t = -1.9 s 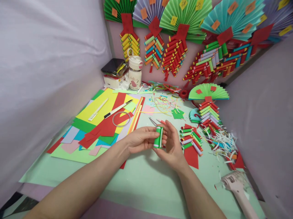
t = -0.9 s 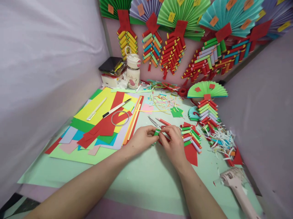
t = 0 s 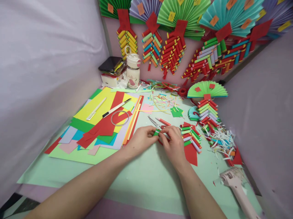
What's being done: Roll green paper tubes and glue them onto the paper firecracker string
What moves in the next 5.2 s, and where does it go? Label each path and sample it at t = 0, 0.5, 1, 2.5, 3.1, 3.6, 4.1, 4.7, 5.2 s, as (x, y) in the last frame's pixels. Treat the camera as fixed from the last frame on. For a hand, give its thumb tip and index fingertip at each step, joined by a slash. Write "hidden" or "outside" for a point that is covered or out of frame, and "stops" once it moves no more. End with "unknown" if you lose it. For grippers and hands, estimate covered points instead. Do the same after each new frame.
green paper tube: (157, 134) (157, 134) (152, 128) (161, 139) (161, 141) (162, 142) (164, 141) (160, 131) (161, 131)
left hand: (158, 138)/(160, 135) (158, 137)/(160, 135) (159, 126)/(156, 125) (161, 133)/(166, 134) (161, 134)/(167, 136) (162, 135)/(167, 137) (160, 133)/(169, 135) (155, 125)/(157, 124) (157, 126)/(158, 121)
right hand: (163, 133)/(161, 134) (163, 133)/(161, 135) (207, 137)/(205, 139) (156, 149)/(172, 121) (158, 153)/(171, 123) (158, 155)/(169, 124) (163, 153)/(169, 126) (164, 139)/(170, 128) (165, 136)/(166, 136)

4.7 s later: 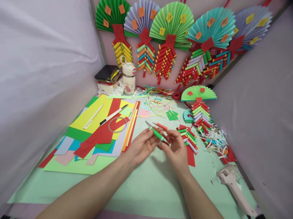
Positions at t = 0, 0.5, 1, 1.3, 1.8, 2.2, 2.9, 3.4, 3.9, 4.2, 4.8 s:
green paper tube: (158, 135) (159, 135) (160, 134) (158, 133) (162, 136) (165, 141) (167, 145) stops
pink hot glue gun: (230, 180) (230, 180) (230, 180) (230, 180) (235, 177) (237, 183) (214, 173) (199, 170) (198, 168) (198, 168) (194, 169)
left hand: (153, 130)/(155, 129) (155, 131)/(156, 126) (160, 135)/(162, 132) (159, 134)/(160, 133) (164, 138)/(162, 138) (167, 142)/(164, 141) (168, 146)/(167, 145) stops
right hand: (162, 143)/(167, 132) (163, 140)/(164, 140) (163, 140)/(166, 139) (168, 144)/(171, 140) (235, 180)/(241, 178) (234, 189)/(239, 184) (207, 178)/(194, 178) (192, 173)/(184, 174) (191, 172)/(185, 183) (191, 173)/(185, 182) (189, 174)/(185, 184)

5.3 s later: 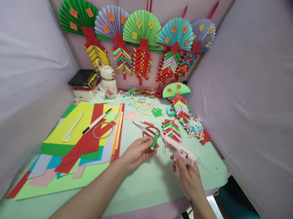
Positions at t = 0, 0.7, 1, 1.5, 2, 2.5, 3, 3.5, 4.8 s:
green paper tube: (154, 142) (154, 142) (154, 142) (154, 140) (155, 141) (159, 145) (178, 140) (177, 140) (177, 143)
pink hot glue gun: (182, 153) (181, 153) (181, 153) (201, 147) (208, 155) stops
left hand: (154, 140)/(156, 142) (154, 140)/(157, 143) (154, 140)/(157, 142) (153, 139)/(156, 142) (156, 142)/(159, 141) (161, 147)/(164, 143) (168, 174)/(174, 161) (166, 175)/(171, 161) unknown
right hand: (177, 158)/(172, 162) (177, 159)/(173, 167) (176, 158)/(173, 168) (195, 151)/(197, 151) (206, 158)/(213, 155) (165, 149)/(162, 148) (183, 144)/(183, 143) (180, 143)/(181, 141) (133, 140)/(129, 135)

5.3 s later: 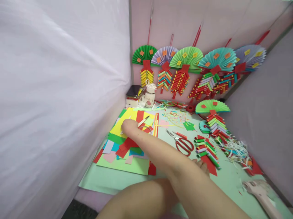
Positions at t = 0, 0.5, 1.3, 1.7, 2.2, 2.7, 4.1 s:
white pen: (155, 130) (196, 139) (226, 179) (224, 175) (222, 174) stops
right hand: (119, 124)/(123, 124) (205, 149)/(203, 148) (237, 189)/(234, 188) (231, 181)/(226, 177) (231, 181)/(225, 179) (230, 183)/(224, 175) (229, 179)/(222, 172)

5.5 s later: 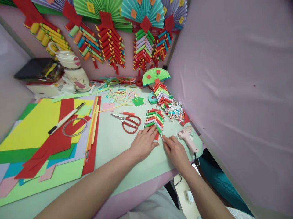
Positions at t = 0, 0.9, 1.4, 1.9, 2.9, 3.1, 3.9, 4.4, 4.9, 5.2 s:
white pen: (163, 137) (173, 151) (174, 147) (73, 135) (33, 136) (26, 136) stops
left hand: (158, 142)/(158, 130) (156, 139)/(156, 131) (157, 138)/(158, 132) (79, 135)/(82, 135) (58, 125)/(55, 120) (104, 121)/(103, 117) (127, 126)/(126, 121) (129, 108)/(128, 106) (140, 105)/(140, 99) (138, 104)/(138, 102)
right hand: (165, 142)/(162, 136) (180, 162)/(175, 154) (181, 162)/(177, 152) (120, 147)/(122, 141) (131, 140)/(133, 132) (137, 139)/(142, 132) (137, 147)/(141, 135) (114, 153)/(116, 150) (106, 159)/(106, 159) (106, 160)/(106, 160)

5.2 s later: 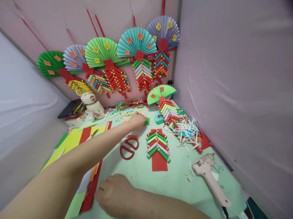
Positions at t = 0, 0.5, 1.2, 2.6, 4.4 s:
stack of small green paper pieces: (147, 121) (138, 111) (103, 133) (117, 161) (104, 187)
left hand: (143, 126)/(144, 124) (137, 113)/(137, 117) (106, 135)/(105, 133) (109, 169)/(115, 154) (47, 130)/(54, 127)
right hand: (102, 198)/(102, 199) (99, 202)/(102, 202) (113, 173)/(112, 172) (127, 155)/(128, 154) (77, 157)/(79, 154)

